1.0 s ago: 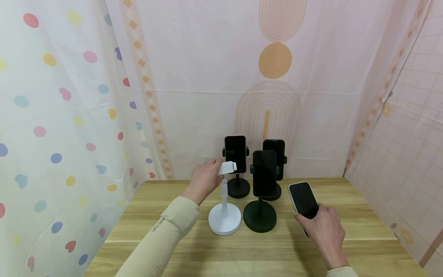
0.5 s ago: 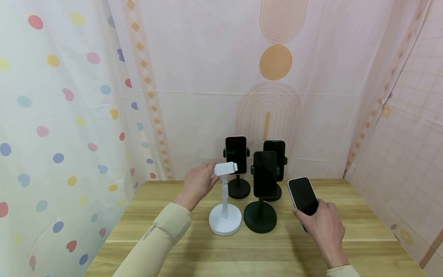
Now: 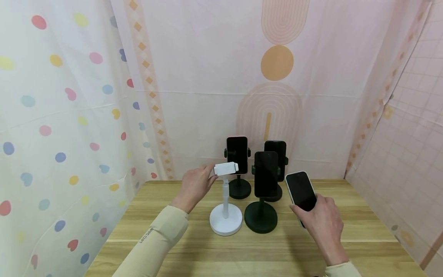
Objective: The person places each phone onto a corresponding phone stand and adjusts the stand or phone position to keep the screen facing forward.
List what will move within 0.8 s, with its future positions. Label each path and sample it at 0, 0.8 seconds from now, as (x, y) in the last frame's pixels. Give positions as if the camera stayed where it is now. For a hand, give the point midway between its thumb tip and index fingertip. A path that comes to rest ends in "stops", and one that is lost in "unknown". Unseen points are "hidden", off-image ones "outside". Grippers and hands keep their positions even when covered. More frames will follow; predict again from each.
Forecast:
white-edged smartphone: (302, 193) (286, 186)
right hand: (292, 200) (277, 193)

